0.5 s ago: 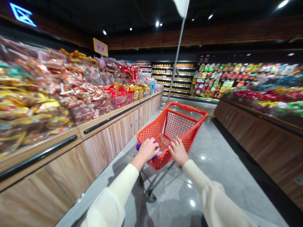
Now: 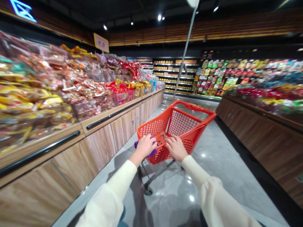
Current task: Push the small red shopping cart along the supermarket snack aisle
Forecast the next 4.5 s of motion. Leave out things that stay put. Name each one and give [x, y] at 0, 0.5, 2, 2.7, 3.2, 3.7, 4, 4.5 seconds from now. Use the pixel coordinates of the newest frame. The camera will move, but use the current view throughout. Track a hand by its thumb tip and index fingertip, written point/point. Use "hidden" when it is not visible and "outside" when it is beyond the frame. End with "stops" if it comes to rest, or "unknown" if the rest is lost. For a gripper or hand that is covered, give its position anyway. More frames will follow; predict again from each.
small red shopping cart: [174, 132] [175, 134] [175, 138] [176, 138] [176, 138] [175, 138] [174, 138] [173, 137]
purple cloth: [146, 147] [141, 143] [148, 133] [140, 134] [139, 138] [142, 134] [151, 135] [153, 135]
left hand: [156, 142]/[155, 143] [152, 137]/[150, 139] [156, 139]/[153, 133] [145, 135]/[143, 132] [146, 140]/[142, 136] [148, 136]/[147, 131] [156, 134]/[156, 129] [158, 133]/[158, 129]
right hand: [166, 142]/[165, 140] [168, 138]/[166, 138] [165, 137]/[164, 138] [169, 138]/[168, 134] [169, 138]/[168, 136] [170, 139]/[169, 136] [172, 140]/[171, 134] [177, 139]/[178, 137]

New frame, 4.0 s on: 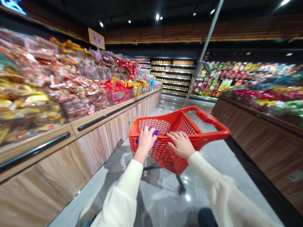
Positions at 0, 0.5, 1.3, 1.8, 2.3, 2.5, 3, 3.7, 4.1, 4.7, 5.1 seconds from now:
small red shopping cart: [172, 139] [171, 138] [163, 137] [163, 137] [161, 137] [161, 137] [161, 137] [162, 138] [163, 138] stops
purple cloth: [149, 136] [150, 136] [157, 134] [159, 135] [162, 132] [155, 132] [167, 143] [173, 134] [174, 135] [164, 135] [166, 138]
left hand: [153, 135]/[154, 130] [155, 133]/[156, 129] [161, 132]/[161, 129] [163, 130]/[163, 128] [164, 132]/[164, 128] [160, 134]/[160, 131] [170, 147]/[172, 144] [175, 133]/[174, 129] [179, 136]/[177, 131] [170, 132]/[169, 130] [171, 131]/[171, 130]
right hand: [170, 141]/[169, 135] [176, 140]/[176, 138] [175, 137]/[174, 136] [176, 136]/[175, 130] [178, 136]/[177, 133] [177, 137]/[176, 132] [181, 138]/[178, 132] [188, 140]/[184, 132] [187, 140]/[184, 134] [198, 140]/[196, 134] [196, 145]/[198, 131]

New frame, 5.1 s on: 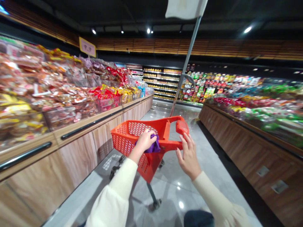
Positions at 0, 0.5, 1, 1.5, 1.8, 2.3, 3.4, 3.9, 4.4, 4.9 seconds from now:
small red shopping cart: [150, 144] [148, 140] [154, 137] [159, 135] [162, 133] [161, 136] [154, 138] [153, 138] [152, 135] [150, 138]
purple cloth: [151, 143] [155, 143] [149, 141] [142, 139] [146, 140] [142, 139] [162, 141] [147, 145] [138, 134] [132, 139]
left hand: [156, 137]/[156, 136] [160, 135]/[160, 129] [155, 131]/[156, 132] [150, 131]/[152, 132] [156, 131]/[156, 130] [148, 127]/[147, 126] [167, 141]/[168, 135] [156, 134]/[155, 133] [147, 135]/[148, 130] [139, 143]/[143, 139]
right hand: [176, 148]/[177, 137] [173, 150]/[178, 136] [164, 150]/[168, 136] [165, 149]/[170, 136] [162, 149]/[167, 135] [161, 149]/[163, 135] [180, 152]/[178, 141] [169, 143]/[170, 135] [155, 136]/[153, 133] [148, 138]/[145, 135]

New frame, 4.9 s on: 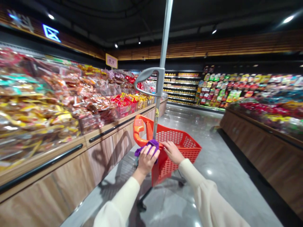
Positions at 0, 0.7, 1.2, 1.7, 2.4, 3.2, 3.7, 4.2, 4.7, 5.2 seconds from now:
small red shopping cart: [165, 148] [163, 150] [162, 149] [160, 152] [159, 150] [157, 149] [158, 149] [157, 149] [156, 148] [155, 147]
purple cloth: [148, 148] [143, 145] [147, 151] [146, 156] [142, 151] [149, 156] [148, 148] [145, 147] [146, 147] [142, 151]
left hand: [155, 153]/[158, 149] [149, 150]/[148, 144] [151, 153]/[151, 147] [150, 159]/[153, 153] [144, 155]/[146, 149] [152, 158]/[155, 154] [151, 147]/[152, 141] [151, 144]/[153, 140] [151, 147]/[151, 141] [146, 153]/[144, 147]
right hand: [163, 148]/[160, 144] [160, 158]/[156, 142] [159, 160]/[157, 143] [159, 160]/[158, 143] [163, 163]/[161, 146] [164, 165]/[162, 149] [168, 166]/[167, 150] [170, 166]/[169, 151] [167, 167]/[167, 152] [166, 168]/[165, 153]

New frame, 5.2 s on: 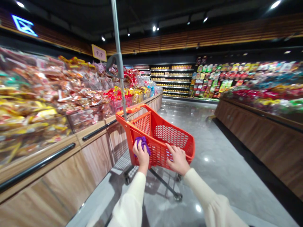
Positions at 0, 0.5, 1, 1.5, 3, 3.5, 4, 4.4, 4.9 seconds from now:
small red shopping cart: [155, 139] [155, 139] [154, 138] [154, 138] [156, 139] [157, 140] [161, 142] [165, 141] [165, 140]
purple cloth: [142, 144] [139, 148] [146, 148] [155, 150] [155, 143] [155, 146] [155, 150] [157, 155] [160, 155]
left hand: [146, 146]/[143, 140] [142, 146]/[138, 143] [146, 148]/[142, 145] [155, 150]/[152, 146] [165, 143]/[162, 142] [165, 145]/[163, 144] [163, 148]/[162, 147] [168, 156]/[166, 154] [171, 157]/[170, 155]
right hand: [168, 158]/[166, 144] [171, 159]/[169, 144] [168, 160]/[167, 145] [171, 162]/[170, 146] [179, 157]/[176, 158] [178, 163]/[177, 165] [172, 167]/[171, 166] [173, 164]/[171, 166] [176, 162]/[175, 164]

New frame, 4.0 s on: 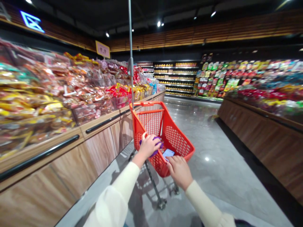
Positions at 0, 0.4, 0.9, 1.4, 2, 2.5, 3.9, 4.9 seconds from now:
small red shopping cart: [159, 137] [162, 136] [163, 136] [165, 138] [169, 138] [168, 134] [165, 133] [170, 133]
purple cloth: [152, 144] [155, 150] [157, 150] [155, 146] [151, 145] [146, 150] [145, 144] [144, 141]
left hand: [160, 143]/[159, 142] [164, 150]/[163, 149] [167, 152]/[167, 150] [163, 147]/[163, 145] [160, 148]/[160, 147] [161, 146]/[159, 146] [157, 143]/[155, 142] [151, 139]/[151, 139]
right hand: [168, 161]/[167, 160] [169, 158]/[168, 160] [172, 157]/[171, 159] [172, 160]/[172, 162] [174, 156]/[171, 159] [170, 154]/[167, 155] [169, 152]/[167, 152] [168, 147]/[165, 143]

